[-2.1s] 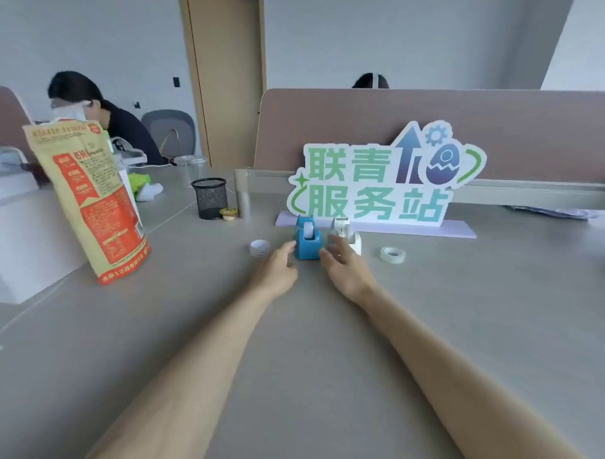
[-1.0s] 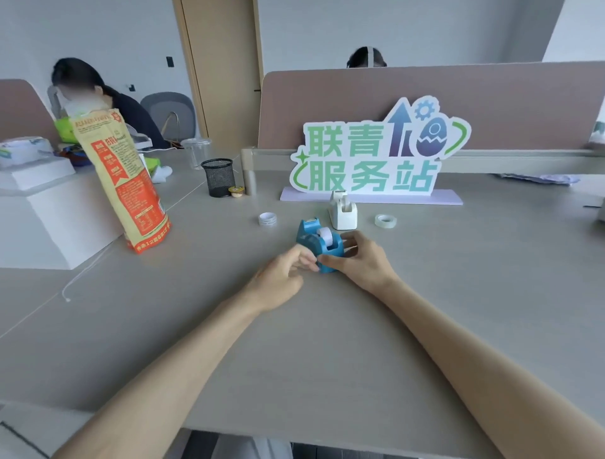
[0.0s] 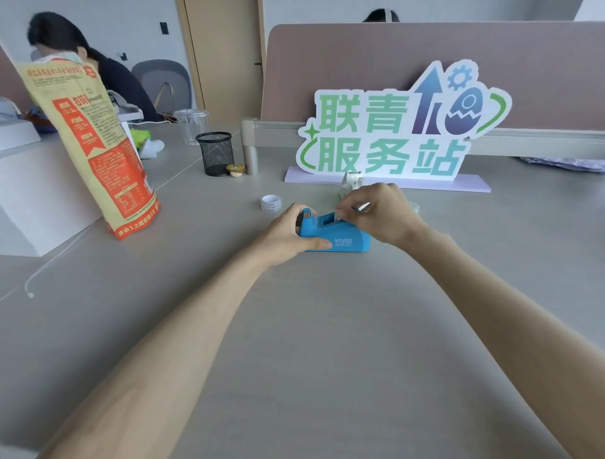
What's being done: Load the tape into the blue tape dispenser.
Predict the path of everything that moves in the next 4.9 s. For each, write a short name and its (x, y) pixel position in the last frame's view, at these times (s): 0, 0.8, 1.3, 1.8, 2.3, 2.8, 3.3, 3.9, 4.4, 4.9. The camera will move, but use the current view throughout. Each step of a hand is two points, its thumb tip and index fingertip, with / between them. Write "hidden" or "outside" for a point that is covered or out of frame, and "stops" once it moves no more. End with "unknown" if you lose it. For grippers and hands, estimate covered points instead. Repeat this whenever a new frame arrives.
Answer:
blue tape dispenser: (335, 235) (336, 222) stops
empty translucent tape core: (343, 216) (342, 232) (342, 239) (341, 242) (348, 243) (345, 259) (346, 252) stops
clear tape roll with printed core: (271, 203) (271, 203) (271, 203) (271, 203) (271, 203) (275, 202) (279, 215) (318, 202) (333, 220) (335, 227)
small white plastic spindle: hidden (341, 234) (340, 247) (337, 258) (327, 252) (327, 252) (328, 255) (344, 228) (351, 222) (343, 226)
left hand: (330, 244)/(316, 219) (305, 214)/(301, 197) (336, 256)/(338, 232) (343, 258)/(333, 230) (333, 253)/(328, 247) (269, 207)/(276, 204) (283, 216)/(278, 214) (308, 207)/(316, 215) (319, 218)/(329, 225) (325, 222)/(333, 229)
right hand: (343, 210)/(338, 212) (354, 232)/(346, 222) (349, 247)/(339, 231) (348, 252)/(342, 241) (353, 253)/(345, 244) (334, 259)/(324, 248) (335, 260)/(326, 254) (348, 241)/(352, 234) (354, 232)/(359, 227) (349, 236)/(351, 228)

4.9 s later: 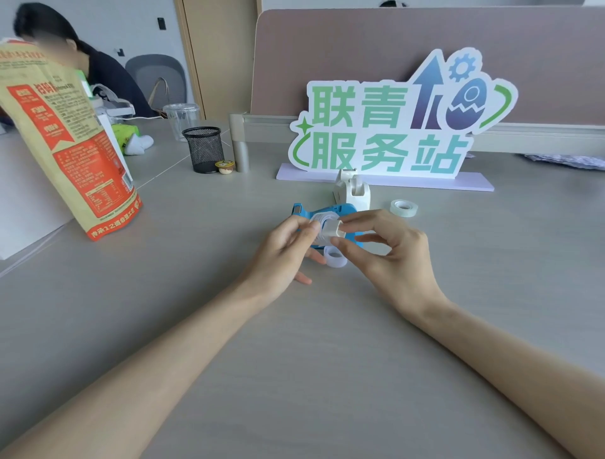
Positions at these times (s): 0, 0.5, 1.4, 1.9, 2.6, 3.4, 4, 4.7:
clear tape roll with printed core: (324, 228) (324, 227) (336, 232) (334, 229) (334, 229) (333, 211) (338, 201) (340, 205)
small white plastic spindle: (333, 228) (331, 229) (338, 231) (336, 226) (335, 223) (334, 207) hidden hidden
left hand: (314, 223)/(322, 231) (325, 232)/(325, 240) (340, 257)/(329, 221) (330, 234)/(322, 222) (309, 228)/(308, 230) (306, 210)/(304, 208) (312, 197)/(307, 190) (317, 203)/(316, 197)
right hand: (339, 239)/(341, 230) (344, 234)/(338, 231) (339, 234)/(335, 232) (340, 225)/(327, 223) (332, 243)/(329, 228) (345, 221)/(339, 206) (342, 204)/(346, 190) (349, 203)/(344, 193)

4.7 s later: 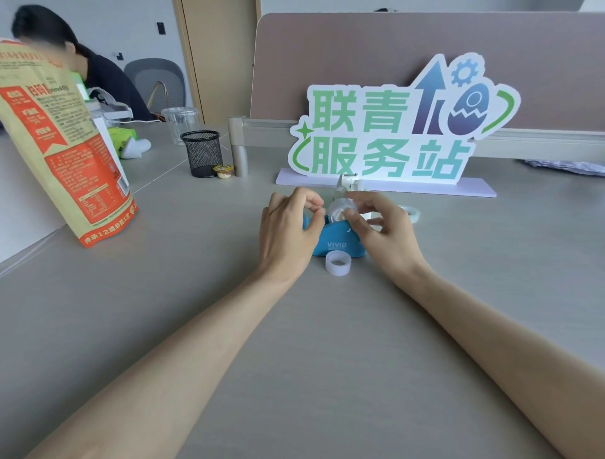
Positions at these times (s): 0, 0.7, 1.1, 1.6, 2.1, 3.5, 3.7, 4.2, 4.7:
blue tape dispenser: (334, 238) (334, 238) (334, 238) (322, 236) (322, 236) (322, 236) (322, 235) (317, 234) (312, 233)
clear tape roll with printed core: (342, 211) (338, 216) (338, 216) (337, 217) (338, 217) (337, 216) (338, 216) (325, 218) (316, 219)
left hand: (318, 209)/(317, 203) (315, 212)/(315, 202) (314, 209)/(311, 198) (285, 199)/(279, 186) (267, 201)/(256, 192) (282, 231)/(281, 222) (281, 233)/(278, 221) (286, 226)/(275, 231) (314, 247)/(301, 226)
right hand: (350, 209)/(346, 199) (343, 223)/(338, 207) (344, 224)/(338, 208) (339, 227)/(337, 200) (337, 227)/(338, 201) (337, 226)/(342, 199) (336, 225)/(343, 199) (347, 227)/(332, 211) (328, 243)/(325, 221)

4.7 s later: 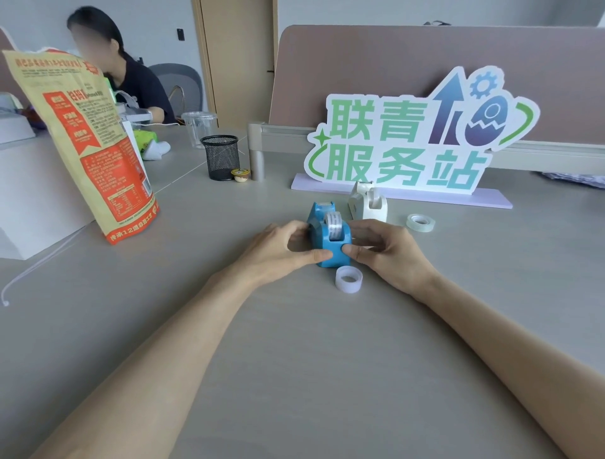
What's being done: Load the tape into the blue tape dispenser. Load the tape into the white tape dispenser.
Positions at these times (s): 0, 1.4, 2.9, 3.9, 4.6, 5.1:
blue tape dispenser: (329, 238) (320, 203) stops
white tape dispenser: (368, 203) (368, 203) (368, 203) (368, 207) (391, 268) (395, 272)
clear tape roll with printed core: (334, 225) (320, 189) stops
thin translucent tape roll: hidden (374, 197) (374, 197) hidden (404, 248) (402, 249)
left hand: (332, 252)/(317, 231) (314, 231)/(313, 238) (283, 217)/(271, 196) (304, 242)/(314, 238) (339, 274)/(351, 230) (372, 279)/(361, 255)
right hand: (345, 249)/(342, 227) (348, 238)/(338, 239) (354, 255)/(357, 236) (367, 224)/(381, 209) (405, 291)/(402, 251) (407, 249)/(397, 229)

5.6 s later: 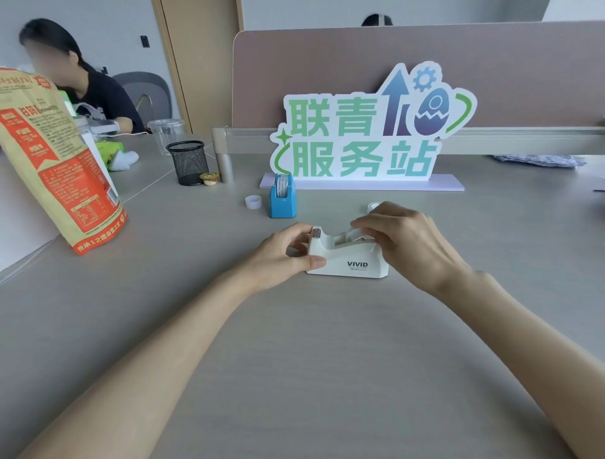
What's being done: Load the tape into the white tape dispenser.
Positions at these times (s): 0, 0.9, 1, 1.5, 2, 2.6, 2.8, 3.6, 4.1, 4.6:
white tape dispenser: (347, 256) (341, 245) (339, 242) (340, 233) stops
thin translucent tape roll: (359, 235) (375, 214) (371, 218) (354, 256) (350, 260) (355, 266) stops
small white plastic spindle: hidden (375, 218) (372, 221) (349, 259) (339, 259) (334, 268) (332, 266) (332, 251) (361, 285) (366, 332)
pale greenish clear tape roll: (375, 207) (375, 207) (375, 207) (375, 207) (375, 207) (375, 207) (375, 207) (359, 225) (348, 238) (374, 221)
left hand: (326, 262)/(324, 236) (318, 244)/(317, 226) (318, 242)/(311, 220) (347, 272)/(337, 250) (338, 267)/(335, 253) (332, 273)/(327, 262) (330, 269)/(326, 261) (330, 254)/(328, 245) (330, 252)/(333, 244) (390, 315)/(363, 303)
right hand: (377, 230)/(353, 226) (396, 210)/(383, 199) (392, 214)/(379, 206) (358, 249)/(355, 242) (347, 255)/(351, 255) (351, 267)/(349, 267) (380, 238)/(367, 235) (387, 224)/(386, 211) (352, 241)/(351, 230) (377, 218)/(374, 216)

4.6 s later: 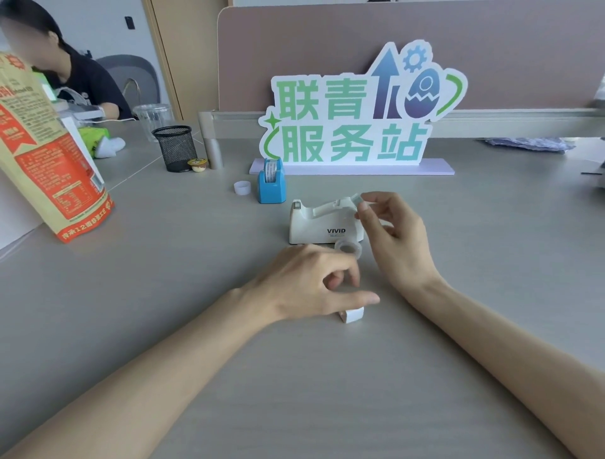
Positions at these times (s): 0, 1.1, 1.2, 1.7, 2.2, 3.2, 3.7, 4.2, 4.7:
small white plastic spindle: (352, 313) (326, 228) (324, 219) (331, 228) (329, 228) (325, 222) (326, 221) stops
pale greenish clear tape roll: (360, 203) (337, 230) (337, 230) (339, 230) (334, 227) (334, 222) (335, 218) stops
left hand: (374, 295)/(349, 284) (329, 217)/(327, 226) (327, 215)/(325, 219) (327, 235)/(320, 230) (325, 234)/(320, 228) (326, 226)/(318, 222) (322, 226)/(315, 223) (328, 224)/(316, 222) (329, 225)/(319, 221)
right hand: (363, 200)/(360, 198) (348, 213)/(334, 221) (348, 213)/(334, 220) (346, 216)/(338, 220) (343, 225)/(325, 220) (332, 229)/(317, 221) (335, 227)/(320, 215) (339, 227)/(329, 233) (336, 226)/(333, 236)

